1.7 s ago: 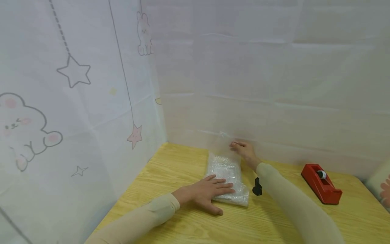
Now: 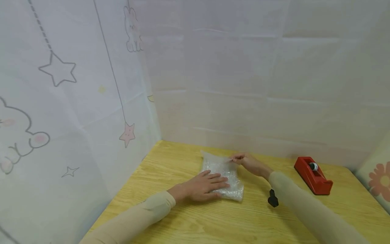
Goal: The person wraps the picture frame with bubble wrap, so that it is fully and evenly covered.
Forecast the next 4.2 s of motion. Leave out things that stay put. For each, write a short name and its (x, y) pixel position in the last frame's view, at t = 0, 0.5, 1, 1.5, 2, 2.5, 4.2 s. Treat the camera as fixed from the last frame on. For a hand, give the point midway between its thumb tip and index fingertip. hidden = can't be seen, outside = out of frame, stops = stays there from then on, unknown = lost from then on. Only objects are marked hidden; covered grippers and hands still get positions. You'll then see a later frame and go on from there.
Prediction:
left hand: (219, 190) (220, 189) (216, 186) (215, 179) (216, 177) unknown
right hand: (225, 160) (225, 164) (225, 166) (224, 170) (224, 173) (226, 175) unknown

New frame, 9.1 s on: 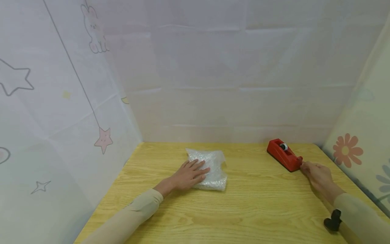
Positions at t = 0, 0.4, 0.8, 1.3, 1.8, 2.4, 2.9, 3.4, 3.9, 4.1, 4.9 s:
bubble-wrapped picture frame: hidden hidden hidden hidden (207, 169) (208, 169) (213, 166) stops
piece of clear tape: hidden hidden hidden (300, 164) (309, 159) (304, 152) (296, 149) (271, 143) (248, 145) (242, 146) (222, 162)

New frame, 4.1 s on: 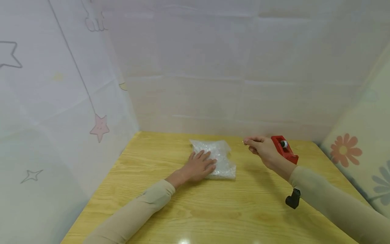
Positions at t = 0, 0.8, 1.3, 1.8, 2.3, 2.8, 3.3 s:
piece of clear tape: (244, 142) (222, 157) (217, 163) (216, 165) (217, 165) hidden hidden
right hand: (240, 140) (218, 156) (213, 163) (213, 165) (214, 166) (217, 165) (220, 169)

